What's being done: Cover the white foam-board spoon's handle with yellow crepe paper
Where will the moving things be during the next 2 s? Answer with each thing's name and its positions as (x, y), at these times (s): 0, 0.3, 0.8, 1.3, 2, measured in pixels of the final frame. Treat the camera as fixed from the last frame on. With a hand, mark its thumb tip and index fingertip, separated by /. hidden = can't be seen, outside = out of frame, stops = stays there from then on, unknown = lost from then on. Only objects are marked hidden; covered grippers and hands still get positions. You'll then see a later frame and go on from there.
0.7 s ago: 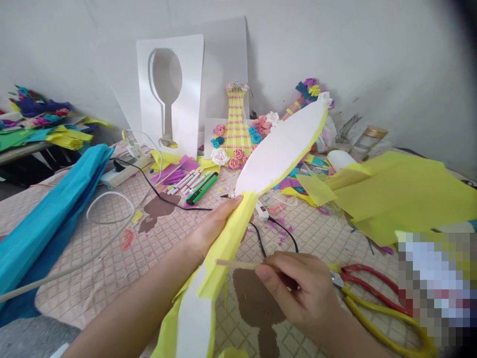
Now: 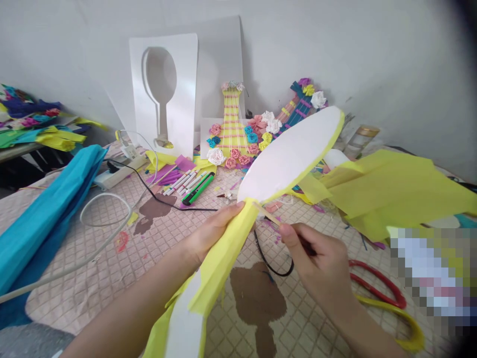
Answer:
white foam-board spoon with yellow crepe paper: (247, 212) (246, 211) (241, 206) (232, 208) (221, 211)
thin wooden stick: (271, 217) (266, 221) (244, 250) (229, 287) (241, 244)
left hand: (246, 202)/(250, 225) (247, 199)/(247, 223) (241, 196)/(245, 214) unknown
right hand: (283, 230)/(289, 255) (277, 235)/(285, 257) (261, 260)/(269, 281) (247, 289)/(261, 307) (260, 264)/(247, 265)

